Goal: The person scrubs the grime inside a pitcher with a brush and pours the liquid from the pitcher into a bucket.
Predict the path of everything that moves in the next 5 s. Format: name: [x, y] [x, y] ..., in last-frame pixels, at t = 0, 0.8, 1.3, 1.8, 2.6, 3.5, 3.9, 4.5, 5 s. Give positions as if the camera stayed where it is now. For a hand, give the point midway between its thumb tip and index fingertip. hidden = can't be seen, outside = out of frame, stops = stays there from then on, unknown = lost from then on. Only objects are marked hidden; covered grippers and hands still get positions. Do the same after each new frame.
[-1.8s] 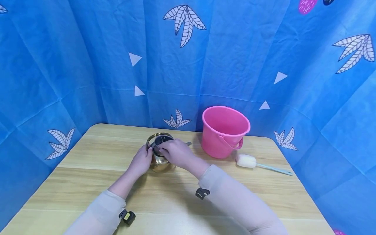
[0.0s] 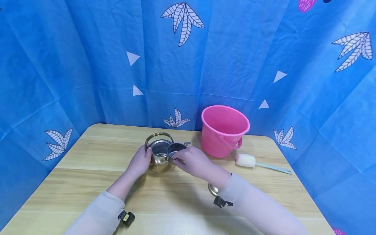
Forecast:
round metal tea strainer: [177, 151] [183, 157] [188, 162] [191, 166] [192, 173] [192, 178] stops
right hand: [172, 164] [177, 169] [182, 172] [186, 177] [188, 184] [188, 189] [189, 191] [191, 193] [191, 195]

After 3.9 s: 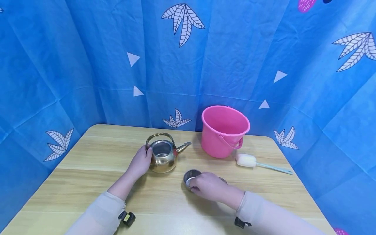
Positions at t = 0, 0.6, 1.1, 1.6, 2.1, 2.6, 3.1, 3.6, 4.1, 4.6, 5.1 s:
right hand: [189, 192] [191, 193] [192, 195] [191, 193] [191, 188] [194, 185] [198, 181] [201, 179] [207, 178] [214, 175] [225, 171]

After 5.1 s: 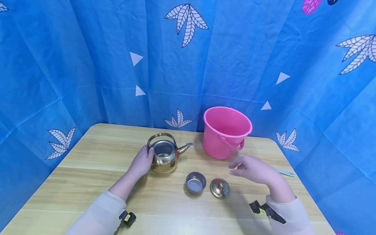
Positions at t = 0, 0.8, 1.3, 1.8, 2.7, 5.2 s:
right hand: [227, 172] [237, 167] [245, 164] [253, 161] [263, 162] unknown

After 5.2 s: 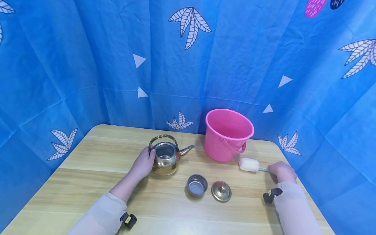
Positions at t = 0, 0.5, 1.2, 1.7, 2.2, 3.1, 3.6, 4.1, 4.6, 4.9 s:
white sponge brush with light blue handle: hidden hidden [261, 168] [261, 167] [259, 163] [259, 157] [260, 150] [261, 147] stops

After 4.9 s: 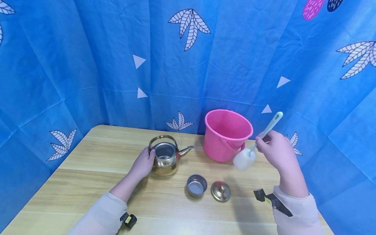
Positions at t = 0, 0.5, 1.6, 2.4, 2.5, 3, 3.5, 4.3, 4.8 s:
white sponge brush with light blue handle: [257, 142] [252, 138] [235, 130] [220, 129] [218, 128] [210, 128] [200, 130] [188, 134] [182, 138]
right hand: [255, 139] [250, 134] [230, 127] [216, 126] [214, 125] [205, 125] [197, 127] [184, 132] [179, 136]

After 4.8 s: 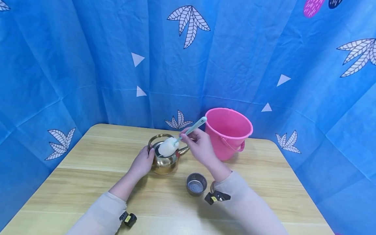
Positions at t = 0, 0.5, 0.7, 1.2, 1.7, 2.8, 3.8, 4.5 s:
white sponge brush with light blue handle: [182, 137] [179, 139] [177, 139] [175, 141] [173, 143] [169, 145] [166, 149] [164, 150]
right hand: [178, 134] [175, 136] [173, 137] [170, 140] [168, 142] [164, 146] [161, 149] [159, 151]

